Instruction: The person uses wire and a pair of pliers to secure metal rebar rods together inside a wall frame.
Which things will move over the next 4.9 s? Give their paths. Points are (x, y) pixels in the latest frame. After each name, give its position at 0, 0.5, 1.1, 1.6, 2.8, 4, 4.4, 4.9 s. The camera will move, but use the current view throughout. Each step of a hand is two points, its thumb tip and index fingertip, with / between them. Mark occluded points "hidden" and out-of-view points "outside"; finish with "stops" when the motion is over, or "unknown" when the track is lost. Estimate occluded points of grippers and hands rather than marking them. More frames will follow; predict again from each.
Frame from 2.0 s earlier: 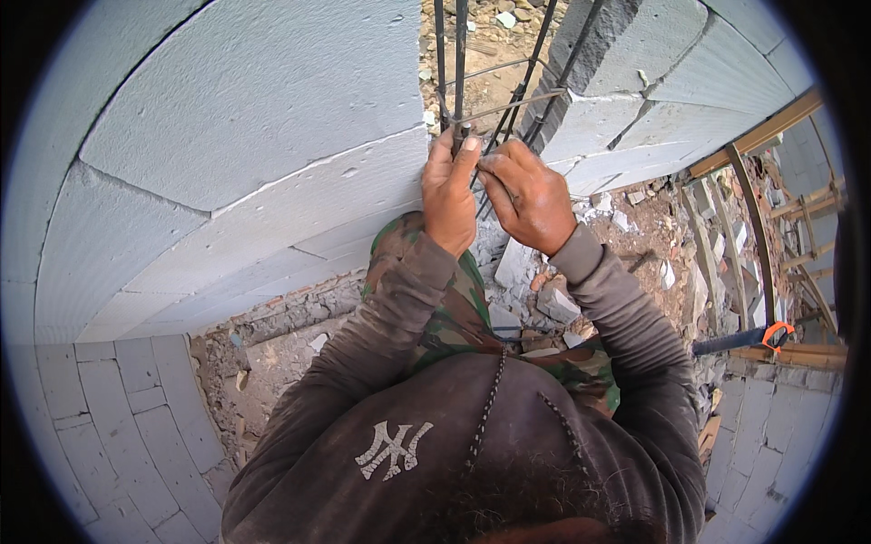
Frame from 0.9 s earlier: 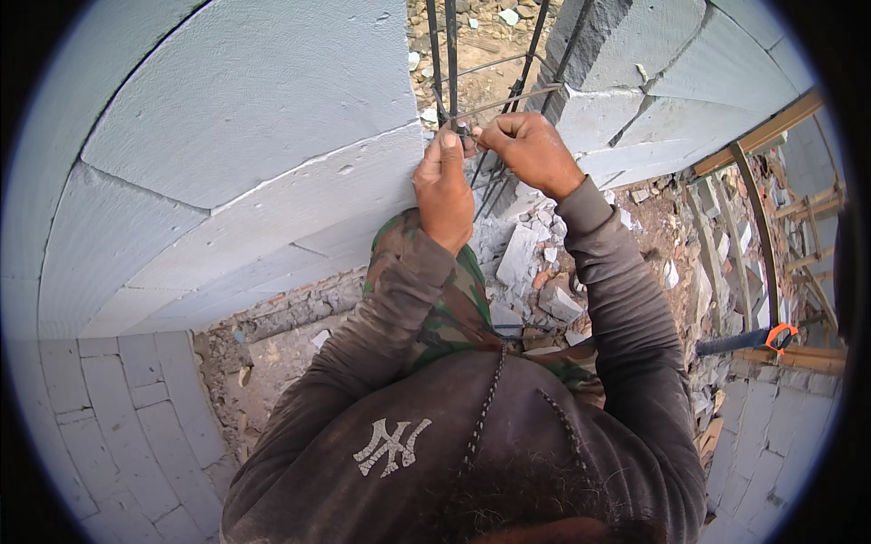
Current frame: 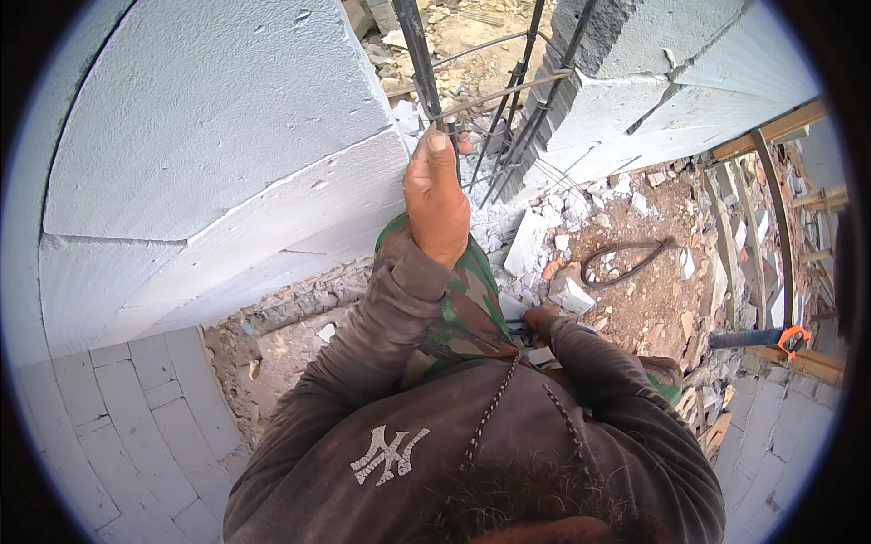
blue-handled pliers: (517, 326) (555, 310) (586, 305) (489, 251) (520, 154) (520, 149) (517, 149) (530, 149)
thin tie wire: (533, 160) (516, 149) (536, 156) (528, 156) (482, 143) stops
right hand: (525, 338)/(532, 326) (560, 303)/(557, 306) (593, 343)/(569, 322) (496, 287)/(481, 248) (569, 189)/(550, 136) (571, 188)/(553, 133) (570, 185)/(551, 128) (565, 188)/(601, 193)

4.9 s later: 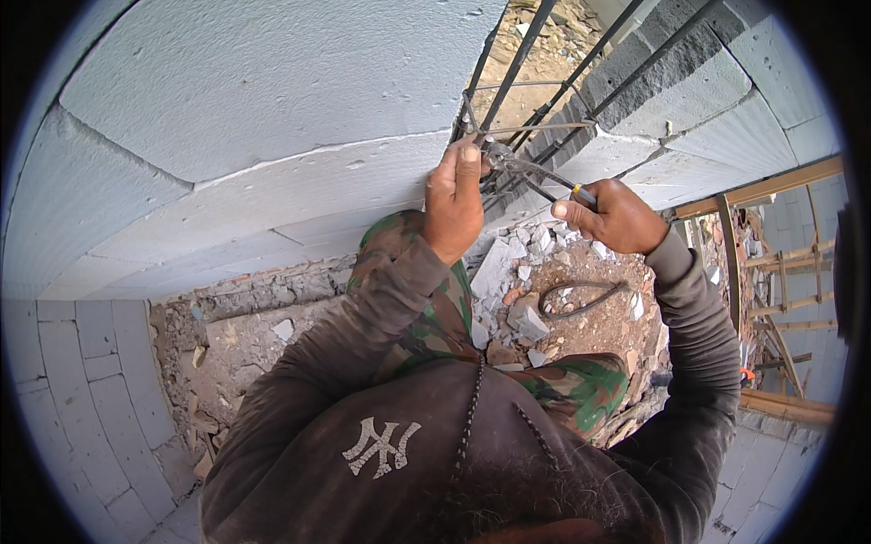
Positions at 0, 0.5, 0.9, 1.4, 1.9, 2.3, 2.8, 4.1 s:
blue-handled pliers: (539, 178) (543, 203) (542, 171) (528, 195) (542, 194) (546, 183) (542, 202) (534, 211)
left hand: (474, 150)/(490, 143) (470, 150)/(488, 141) (471, 149)/(486, 142) (471, 148)/(489, 144) (471, 149)/(491, 147) (470, 149)/(487, 151) (470, 150)/(489, 155) (488, 189)/(488, 177)
right hand: (559, 217)/(585, 227) (554, 251)/(557, 222) (587, 197)/(586, 181) (549, 208)/(533, 209) (548, 217)/(565, 234) (564, 216)/(585, 199) (559, 187)/(568, 246) (543, 253)/(551, 252)

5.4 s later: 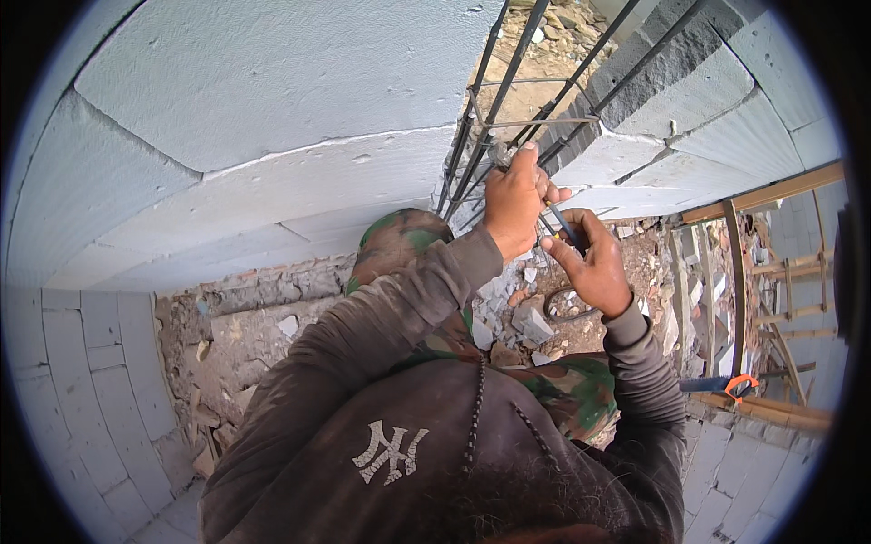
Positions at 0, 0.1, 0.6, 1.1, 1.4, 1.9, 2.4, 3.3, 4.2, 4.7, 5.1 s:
blue-handled pliers: (553, 218) (556, 216) (539, 207) (542, 224) (536, 262) (550, 283) (581, 280) (499, 319) (484, 331) stops
thin tie wire: (494, 150) (498, 152) (499, 153) (509, 150) (518, 201) (547, 235) (553, 234) (464, 272) (461, 269) (459, 264) (451, 262)
left hand: (531, 145)/(528, 184) (529, 143)/(533, 181) (537, 151)/(544, 175) (550, 168)/(543, 188) (548, 226)/(544, 226) (549, 243)/(553, 251) (538, 234)/(544, 244) (467, 259)/(468, 263) (453, 248)/(457, 254) (449, 248)/(451, 252) (446, 238)/(447, 241)
right hand: (550, 240)/(561, 219) (552, 236)/(569, 216) (554, 206)/(555, 244) (546, 231)/(528, 246) (531, 275)/(521, 278) (554, 277)/(536, 273) (608, 266)/(586, 237) (512, 296)/(511, 293) (473, 283)/(467, 288) (470, 279)/(463, 277) (459, 279)/(454, 273)

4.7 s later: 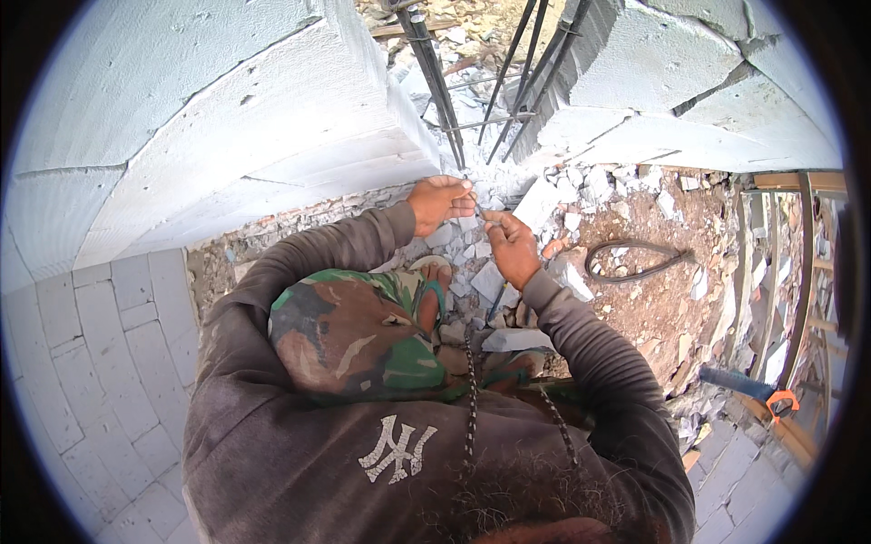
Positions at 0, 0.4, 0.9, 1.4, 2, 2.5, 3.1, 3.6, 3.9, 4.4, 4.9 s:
thin tie wire: (478, 205) (471, 202) (469, 163) (467, 161) (466, 176) (462, 172) (460, 177) (461, 175) (463, 180) (457, 178) (485, 172)
left hand: (467, 186)/(471, 191) (463, 174)/(469, 177) (462, 189)/(443, 152) (452, 179)/(446, 165) (458, 175)/(460, 171) (459, 184)/(456, 175) (454, 168)/(464, 177) (455, 182)/(458, 183) (463, 180)/(464, 185) (454, 177)/(458, 176) (464, 169)/(460, 145)
right hand: (488, 225)/(481, 222) (478, 224)/(473, 216) (492, 177)/(483, 167) (486, 168)/(482, 162) (473, 177)/(470, 173) (473, 176)/(470, 173) (458, 179)/(464, 178) (474, 167)/(474, 165) (468, 176)/(470, 170) (468, 165)/(463, 172) (512, 271)/(543, 263)

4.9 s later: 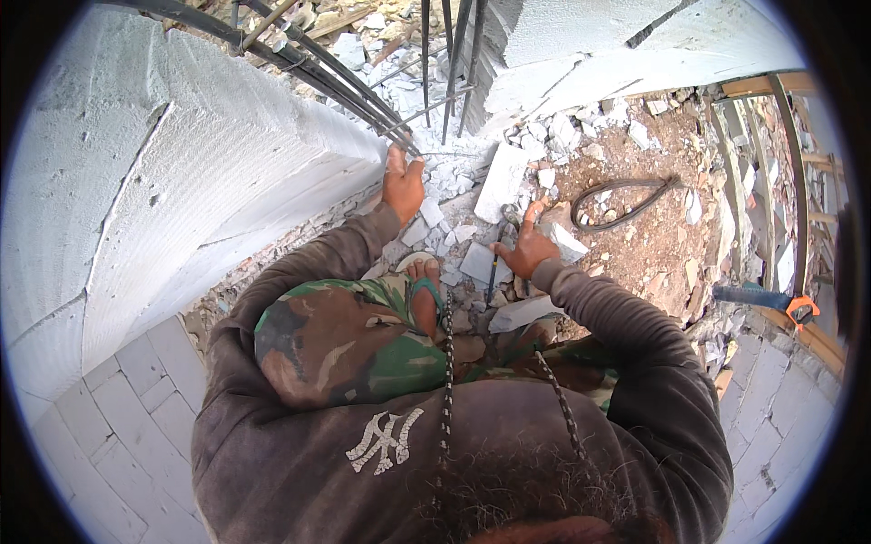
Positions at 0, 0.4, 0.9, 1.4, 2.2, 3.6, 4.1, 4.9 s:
blue-handled pliers: (499, 256) (542, 250) (501, 187) (460, 182) (469, 171) (480, 179) (496, 164) (482, 168)
thin tie wire: (442, 155) (448, 154) (439, 152) (430, 153) (422, 156) stops
left hand: (420, 158)/(408, 135) (416, 123)/(410, 136) (402, 129)/(407, 141) (407, 132)/(414, 142) stops
right hand: (498, 246)/(528, 228) (502, 232)/(519, 226) (466, 200)/(467, 203) (444, 226)/(445, 218) (456, 197)/(444, 179) (450, 181)/(450, 213) (457, 187)/(477, 195) (457, 196)/(480, 194)

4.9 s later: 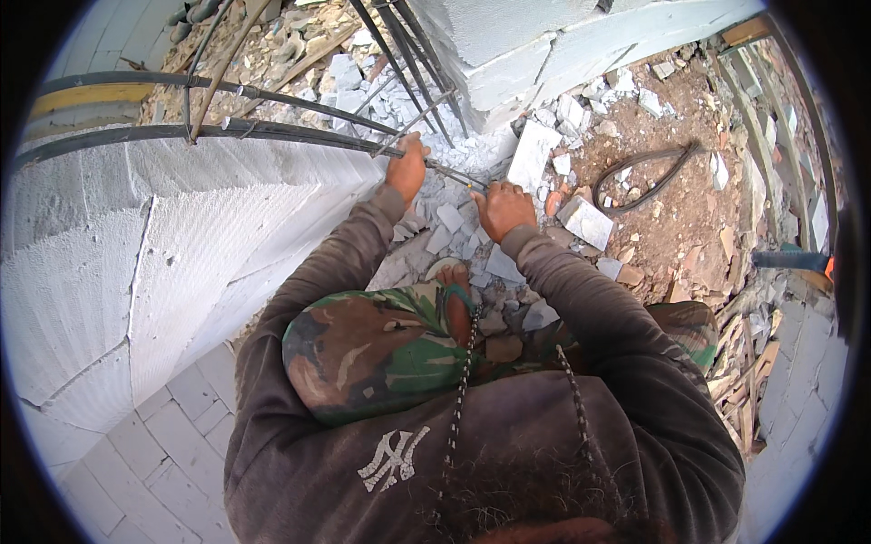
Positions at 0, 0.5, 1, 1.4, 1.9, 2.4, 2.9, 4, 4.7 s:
blue-handled pliers: (463, 178) (466, 193) (478, 198) (468, 191) (468, 205) (470, 228) (471, 243) (511, 252) (515, 254)
thin tie wire: (427, 162) (440, 170) (442, 169) (443, 169) (447, 177) (453, 186) (458, 196) (519, 206) (506, 155)
left hand: (414, 138)/(421, 133) (442, 166)/(452, 175) (450, 161)/(458, 164) (448, 158)/(458, 168) (452, 165)/(460, 177) (450, 163)/(457, 175) (458, 186)/(467, 193) (510, 226)/(512, 220) (497, 231)/(487, 226)
right hand: (473, 197)/(497, 192) (468, 188)/(482, 217) (480, 208)/(498, 191) (468, 206)/(489, 212) (461, 214)/(480, 219) (451, 214)/(461, 234) (466, 212)/(466, 225) (529, 204)/(530, 212) (519, 173)/(523, 174)

